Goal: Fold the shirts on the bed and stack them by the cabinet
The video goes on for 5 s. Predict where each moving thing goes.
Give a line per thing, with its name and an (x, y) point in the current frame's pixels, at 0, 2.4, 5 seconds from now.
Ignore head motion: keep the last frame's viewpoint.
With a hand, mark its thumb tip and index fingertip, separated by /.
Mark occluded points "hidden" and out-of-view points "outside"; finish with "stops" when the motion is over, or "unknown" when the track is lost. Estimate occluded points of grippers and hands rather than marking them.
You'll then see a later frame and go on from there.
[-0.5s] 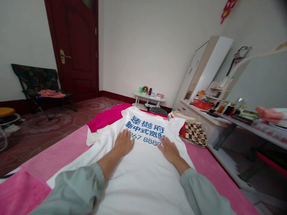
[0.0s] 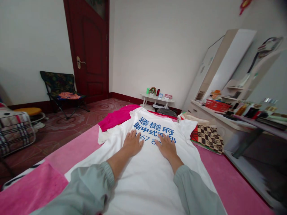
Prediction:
white T-shirt with blue print: (147, 160) (149, 149) (159, 153)
left hand: (143, 141)/(140, 134) (133, 97)/(132, 97) (153, 135)/(152, 130)
right hand: (156, 141)/(158, 135) (161, 141)/(160, 137) (166, 124)/(163, 126)

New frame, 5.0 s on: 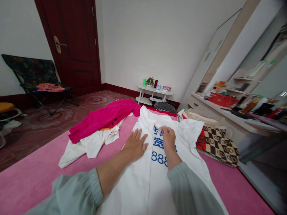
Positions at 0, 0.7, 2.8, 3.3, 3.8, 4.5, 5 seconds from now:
white T-shirt with blue print: (155, 167) (159, 165) (153, 161) (156, 170) stops
right hand: (164, 127)/(161, 128) (173, 122)/(171, 122) (151, 104)/(151, 104) (147, 116)/(149, 112) (165, 124)/(170, 127) (166, 126)/(164, 122) (159, 136)/(159, 128)

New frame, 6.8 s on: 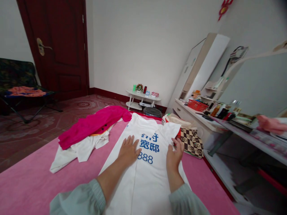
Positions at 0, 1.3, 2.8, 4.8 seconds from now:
white T-shirt with blue print: (144, 166) (143, 165) (131, 168) (128, 169)
left hand: (140, 149)/(138, 140) (140, 148)/(138, 140) (133, 137)/(133, 135) unknown
right hand: (171, 145)/(172, 139) (158, 123)/(158, 125) outside (154, 145)/(155, 147)

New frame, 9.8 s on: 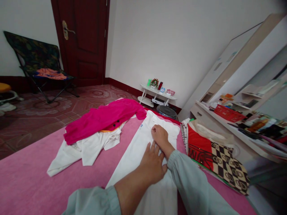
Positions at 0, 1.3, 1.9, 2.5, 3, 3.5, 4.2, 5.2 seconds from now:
white T-shirt with blue print: (149, 161) (149, 162) (151, 163) (147, 167) stops
right hand: (152, 130)/(152, 131) (173, 127)/(174, 122) (172, 124)/(171, 123) (166, 127)/(168, 125) unknown

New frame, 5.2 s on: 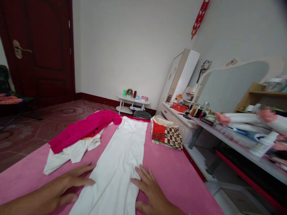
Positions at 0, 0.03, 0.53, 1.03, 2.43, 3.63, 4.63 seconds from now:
white T-shirt with blue print: (122, 161) (122, 161) (126, 167) (133, 150) (128, 164) (128, 158) (128, 158)
left hand: (81, 192)/(93, 182) (82, 196)/(93, 185) (92, 214)/outside (120, 132)/(119, 135) (120, 141)/(122, 137) (131, 152)/(131, 143) (128, 163)/(127, 151)
right hand: (137, 207)/(132, 182) (135, 207)/(130, 184) (146, 208)/(140, 205) (148, 136)/(148, 141) (142, 139)/(142, 134) (133, 141)/(136, 135) (141, 174)/(144, 160)

